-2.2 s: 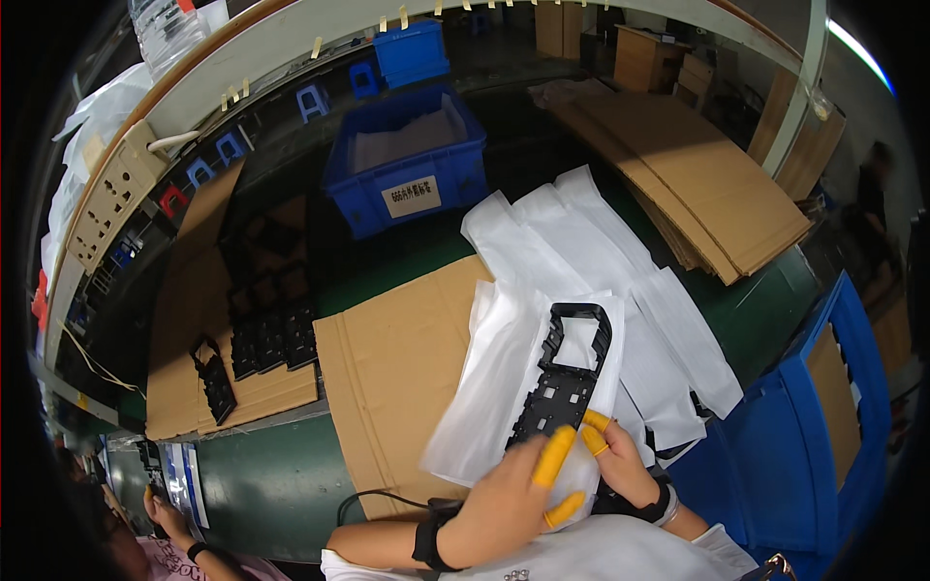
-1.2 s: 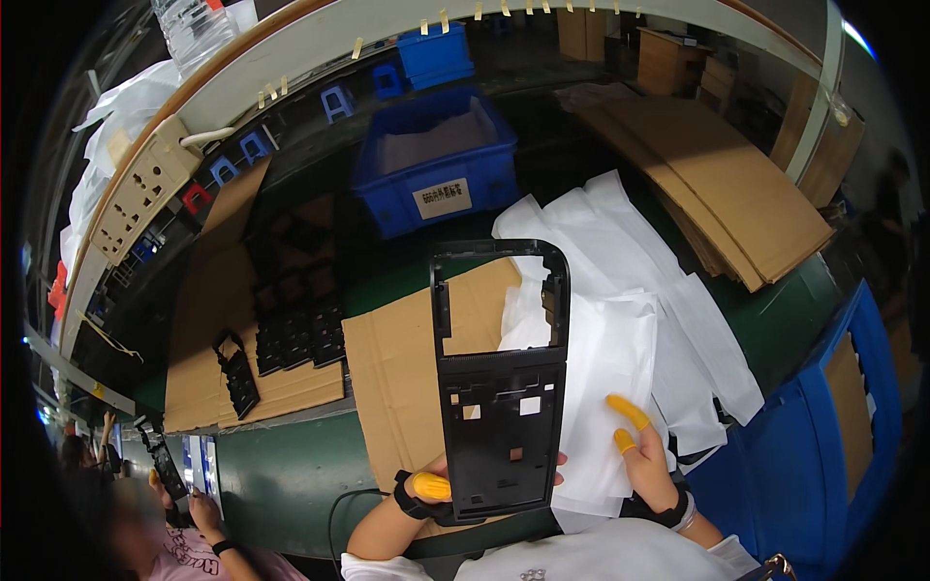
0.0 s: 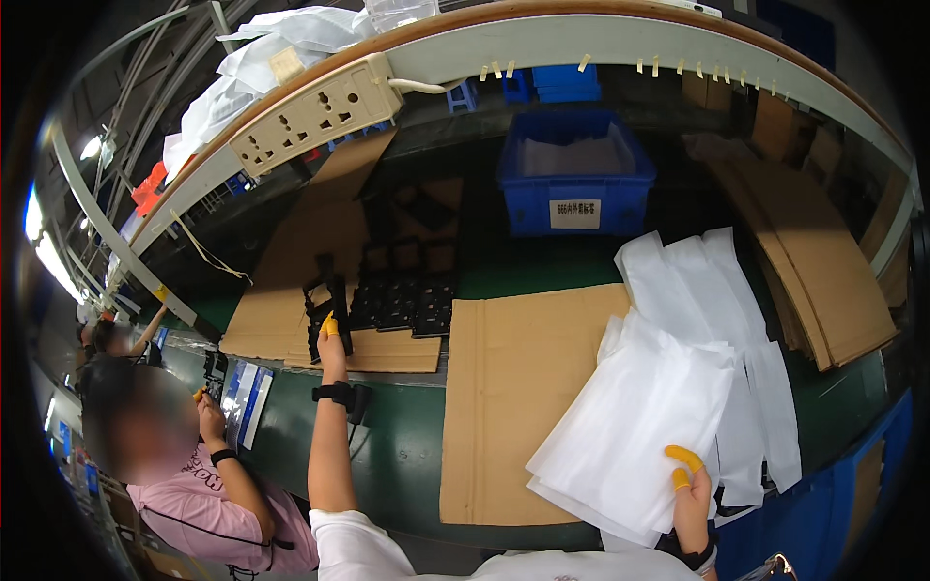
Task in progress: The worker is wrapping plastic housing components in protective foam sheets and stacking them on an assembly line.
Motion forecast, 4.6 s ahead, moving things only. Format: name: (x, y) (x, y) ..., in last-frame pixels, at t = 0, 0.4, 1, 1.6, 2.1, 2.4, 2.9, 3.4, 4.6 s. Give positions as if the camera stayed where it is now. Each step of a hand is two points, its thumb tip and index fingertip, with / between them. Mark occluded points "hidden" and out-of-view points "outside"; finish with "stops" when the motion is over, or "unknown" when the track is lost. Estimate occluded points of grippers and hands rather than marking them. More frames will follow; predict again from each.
black plastic housing: hidden hidden hidden (474, 372) (671, 425) (662, 424) (624, 407) (600, 385) (334, 309)
stack of white foam sheets: (636, 424) (639, 421) (741, 421) (621, 429) (593, 399) (614, 419) (633, 438) (656, 430) (629, 425)
white foam wrap sheet: hidden hidden (585, 449) (494, 371) (637, 430) (597, 429) (633, 438) (651, 432) (629, 425)
left hand: (321, 322)/(326, 313) (382, 306)/(371, 286) (567, 482)/(591, 474) (472, 419)/(465, 365) (623, 470)/(626, 427) (593, 462)/(587, 411) (584, 474)/(592, 424) (543, 463)/(555, 400) (333, 330)/(325, 311)
right hand: (677, 477)/(669, 455) (682, 474)/(676, 453) (765, 476)/(766, 463) (660, 480)/(648, 459) (646, 484)/(644, 469) (656, 474)/(647, 468) (659, 473)/(654, 456) (691, 465)/(696, 435) (667, 481)/(669, 441)

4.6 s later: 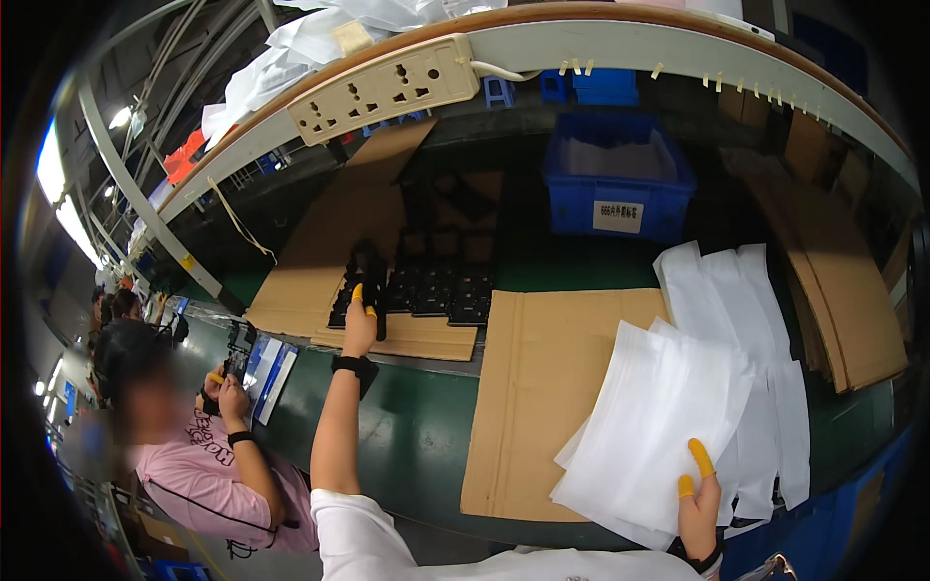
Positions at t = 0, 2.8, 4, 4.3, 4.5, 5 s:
black plastic housing: hidden (649, 431) (619, 382) (617, 363) (543, 334) (363, 287)
stack of white foam sheets: (657, 428) (591, 427) (626, 429) (625, 429) (612, 427) (604, 432)
white foam wrap sheet: hidden (606, 424) (626, 429) (625, 429) (612, 427) (604, 432)
left hand: (368, 312)/(362, 292) (613, 420)/(605, 376) (534, 438)/(606, 419) (520, 394)/(584, 369) (499, 386)/(512, 354) (360, 317)/(355, 303)
right hand: (688, 487)/(694, 448) (639, 476)/(630, 471) (638, 482)/(647, 454) (638, 480)/(649, 452) (646, 481)/(667, 442) (648, 480)/(677, 432)

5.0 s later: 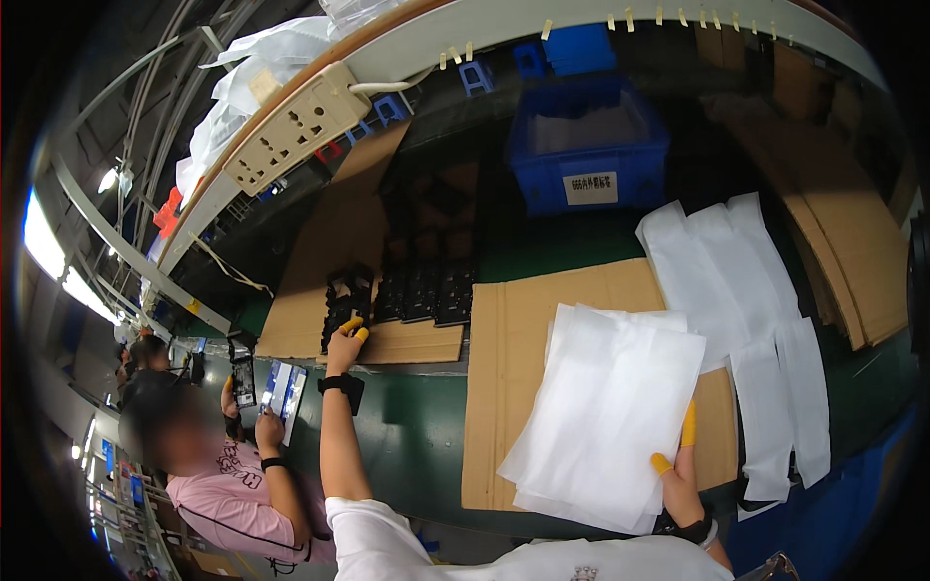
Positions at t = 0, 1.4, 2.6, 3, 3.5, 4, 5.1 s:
black plastic housing: hidden (588, 190) (640, 398) (573, 400) (570, 360) (548, 349) (364, 299)
stack of white foam sheets: (607, 415) (595, 416) (590, 402) (631, 409) (631, 410) (619, 406) (609, 406)
white foam wrap sheet: (677, 264) (582, 218) (606, 395) (644, 404) (636, 408) (620, 404) (609, 404)
left hand: (365, 329)/(359, 316) (587, 255)/(564, 227) (608, 477)/(594, 412) (521, 455)/(600, 442) (511, 387)/(590, 360) (492, 369)/(562, 338) (424, 281)/(410, 263)
right hand: (657, 463)/(685, 409) (634, 466)/(633, 433) (630, 465)/(646, 429) (649, 459)/(692, 405) (647, 458)/(649, 427) stops

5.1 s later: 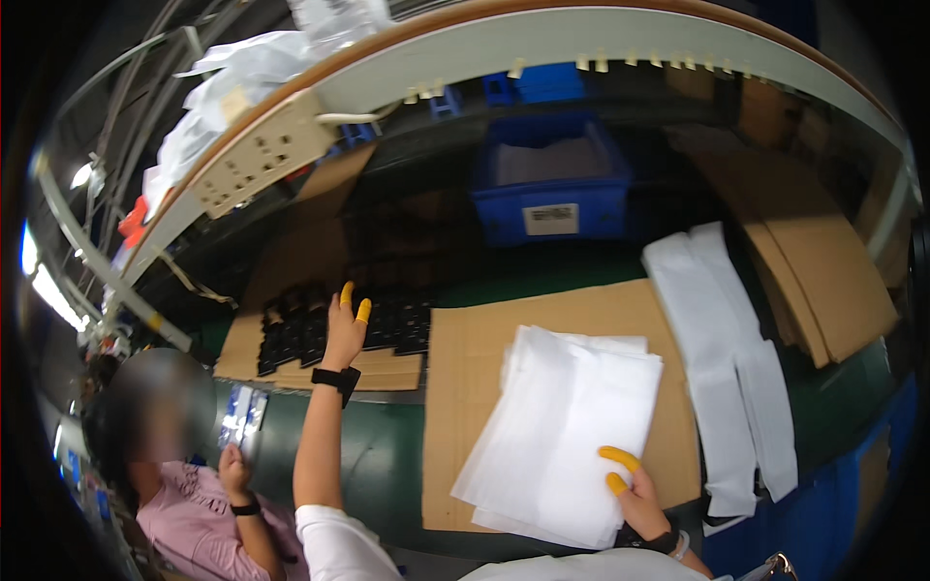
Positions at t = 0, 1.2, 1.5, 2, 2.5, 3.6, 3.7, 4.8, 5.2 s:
black plastic housing: hidden (741, 215) (628, 393) (600, 421) (588, 418) (459, 380) (452, 377) (312, 310) (318, 311)
stack of white foam sheets: (564, 433) (559, 436) (533, 416) (549, 426) (552, 429) stops
white foam wrap sheet: (680, 298) (680, 202) (631, 419) (549, 422) (558, 428) stops
left hand: (375, 310)/(361, 291) (654, 282)/(651, 213) (612, 465)/(592, 407) (594, 523)/(594, 463) (565, 492)/(568, 432) (419, 389)/(469, 368) (415, 387)/(454, 364) (306, 339)/(299, 332) (319, 353)/(308, 352)
right hand: (610, 479)/(606, 455) (597, 480)/(587, 459) (608, 477)/(597, 464) (593, 486)/(598, 457) (594, 486)/(607, 450) (618, 485)/(644, 428) (619, 484)/(642, 430) (616, 481)/(616, 444) (613, 480)/(609, 448)

